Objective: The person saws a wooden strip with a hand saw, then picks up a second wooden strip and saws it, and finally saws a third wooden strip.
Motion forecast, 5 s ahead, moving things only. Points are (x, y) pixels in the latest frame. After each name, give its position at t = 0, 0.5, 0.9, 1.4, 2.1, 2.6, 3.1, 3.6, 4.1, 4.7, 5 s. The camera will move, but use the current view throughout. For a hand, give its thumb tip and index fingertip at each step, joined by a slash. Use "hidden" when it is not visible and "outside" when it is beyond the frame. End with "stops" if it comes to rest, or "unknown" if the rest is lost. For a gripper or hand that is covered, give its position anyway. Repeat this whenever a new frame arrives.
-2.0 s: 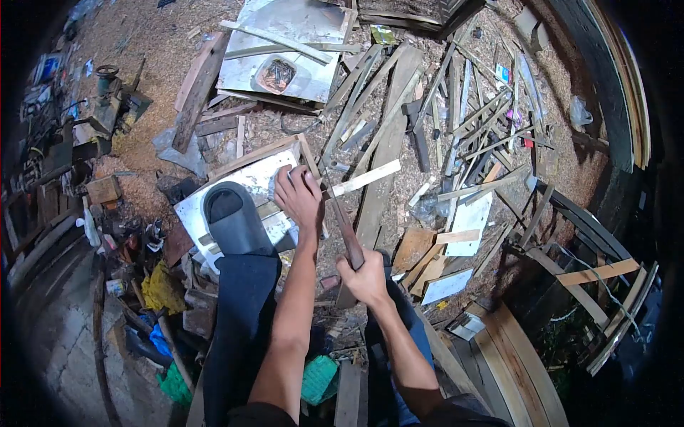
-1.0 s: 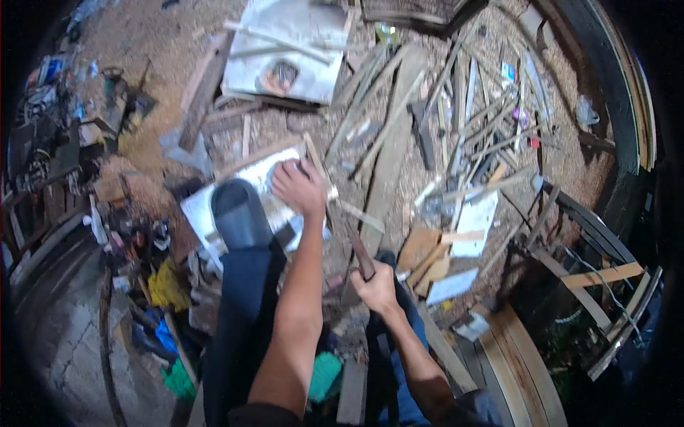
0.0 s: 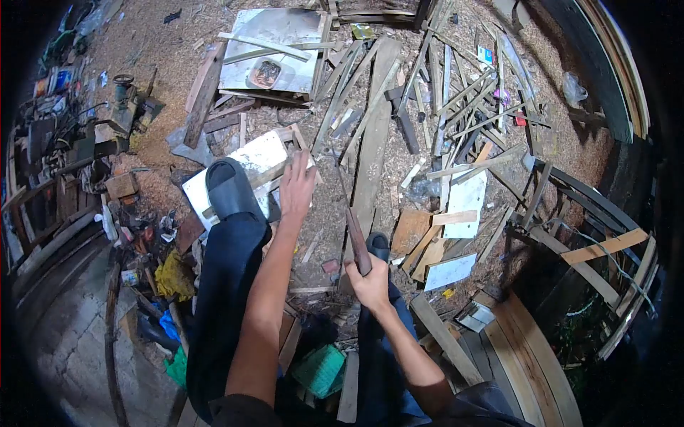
hand saw with brown wooden handle: (352, 222) (372, 224) (372, 226) (360, 229) (294, 146) (300, 116) (330, 96) (373, 20) (358, 15) (395, 84) (402, 98)
pale cream wooden strip: (265, 187) (265, 187) (265, 187) (265, 187) (265, 187) (265, 187) (266, 187) (285, 61) (285, 50) stops
grey-brown wooden strip: (263, 178) (263, 178) (263, 178) (263, 178) (263, 178) (263, 178) (263, 180) (285, 56) (285, 48) (278, 51) (278, 51)
left hand: (308, 178)/(309, 166) (319, 183)/(321, 163) (324, 189)/(324, 183) (338, 248)/(335, 236) (243, 233)/(234, 227) (207, 214)/(195, 208) (208, 202)/(203, 199) (229, 53)/(223, 48) (243, 50)/(234, 48) (310, 139)/(306, 126) (332, 142)/(325, 134)
right hand: (348, 260)/(355, 270) (368, 264)/(375, 273) (367, 262)/(375, 273) (354, 263)/(361, 264) (298, 201)/(309, 196) (294, 165)/(312, 160) (303, 147)/(315, 136) (340, 38)/(353, 42) (332, 28)/(344, 31) (366, 124)/(381, 115) (381, 131)/(392, 130)

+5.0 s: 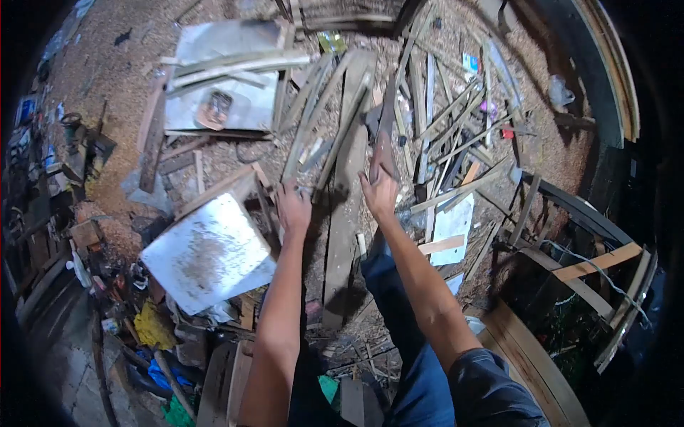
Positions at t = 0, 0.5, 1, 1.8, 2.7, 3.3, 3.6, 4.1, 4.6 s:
hand saw with brown wooden handle: (385, 130) (363, 124) (402, 151) (278, 213) (314, 223) (320, 233) (352, 249) (363, 281) (325, 295)
greenish weathered wooden strip: (303, 124) (303, 124) (316, 168) (193, 220) (270, 244) (262, 260) (264, 257) (257, 269) (253, 264)
long tan wooden strip: (322, 105) (322, 105) (337, 159) (257, 237) (240, 222) (230, 224) stops
left hand: (302, 190)/(292, 180) (295, 174)/(284, 167) (303, 263)/(288, 255) (176, 281)/(169, 267) (217, 298)/(209, 289) (256, 263)/(249, 250) (259, 266)/(254, 255) (266, 275)/(255, 263) (252, 245)/(235, 235)
right hand: (361, 174)/(374, 170) (352, 167)/(360, 164) (362, 188)/(378, 175) (267, 210)/(287, 202) (293, 220)/(303, 223) (301, 240)/(305, 242) (339, 267)/(341, 276) (357, 311)/(365, 312) (335, 342)/(345, 337)

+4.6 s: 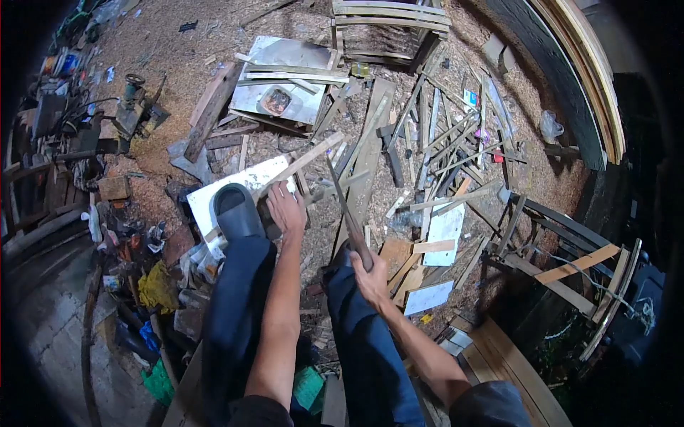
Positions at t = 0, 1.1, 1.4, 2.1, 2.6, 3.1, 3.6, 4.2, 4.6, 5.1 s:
hand saw with brown wooden handle: (348, 217) (330, 225) (329, 217) (331, 215) (343, 249) (336, 209) (364, 253) (341, 245) (344, 241) (334, 224)
left hand: (295, 191)/(285, 182) (310, 191)/(308, 195) (310, 192)/(309, 194) (308, 191)/(306, 195) (308, 189)/(306, 193) (311, 197)/(308, 201) (309, 189)/(306, 193) stops
right hand: (351, 252)/(356, 259) (333, 255)/(340, 254) (332, 253)/(343, 252) (335, 249)/(342, 251) (342, 273)/(346, 272) (346, 247)/(352, 243) (356, 279)/(362, 282) (344, 279)/(347, 280) (347, 269)/(354, 269) (333, 244)/(338, 242)

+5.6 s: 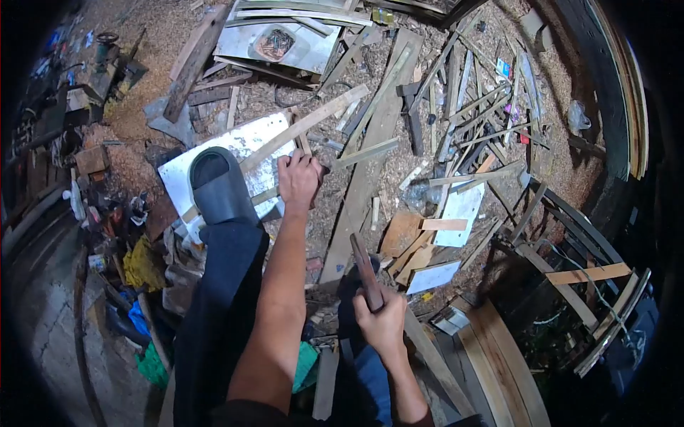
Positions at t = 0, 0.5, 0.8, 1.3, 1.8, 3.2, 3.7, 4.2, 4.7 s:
hand saw with brown wooden handle: (357, 251) (347, 202) (362, 242) (339, 172) (344, 192) (341, 191) (360, 225) (342, 182) (340, 180)
right hand: (356, 287)/(364, 291) (342, 233)/(353, 243) (357, 268)/(366, 272) (344, 212)/(353, 220) (343, 226)/(352, 231) (337, 228)/(346, 214) (362, 268)/(364, 267) (345, 220)/(347, 219) (338, 216)/(347, 222)

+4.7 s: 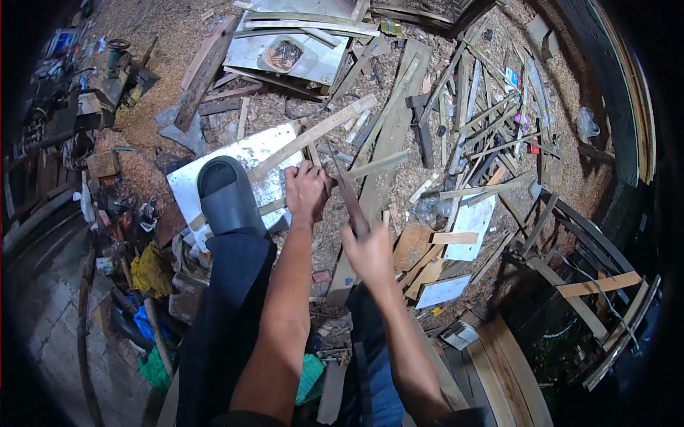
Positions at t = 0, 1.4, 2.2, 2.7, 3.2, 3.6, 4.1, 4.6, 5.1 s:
hand saw with brown wooden handle: (346, 192) (362, 241) (371, 250) (360, 221) (350, 192) (365, 233) (354, 198) (369, 233) (356, 204)
right hand: (344, 228)/(354, 235) (365, 293)/(370, 292) (377, 305)/(380, 301) (363, 265)/(371, 264) (353, 231)/(362, 241) (368, 283)/(375, 284) (355, 239)/(365, 247) (374, 280)/(379, 286) (358, 244)/(363, 251)

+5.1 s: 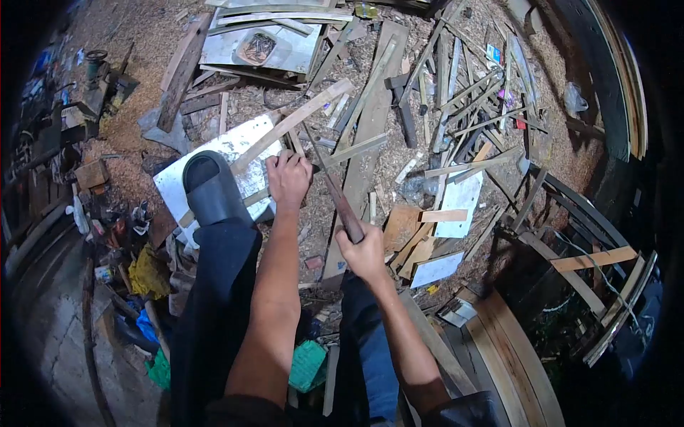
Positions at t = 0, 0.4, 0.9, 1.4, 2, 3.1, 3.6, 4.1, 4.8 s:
hand saw with brown wooden handle: (335, 189) (349, 219) (326, 171) (338, 208) (334, 177) (343, 218) (332, 193) (342, 212) (340, 184)
left hand: (303, 159)/(301, 164) (302, 160)/(299, 166) (304, 161)/(301, 166) (303, 160)/(301, 166) (305, 164)/(302, 168) (284, 151)/(270, 147) stops
right hand: (339, 228)/(345, 234) (359, 265)/(360, 266) (328, 201)/(341, 214) (341, 252)/(348, 256) (342, 226)/(348, 229) (345, 249)/(348, 250) (336, 231)/(342, 239) (347, 258)/(350, 258) (351, 219)/(358, 225)

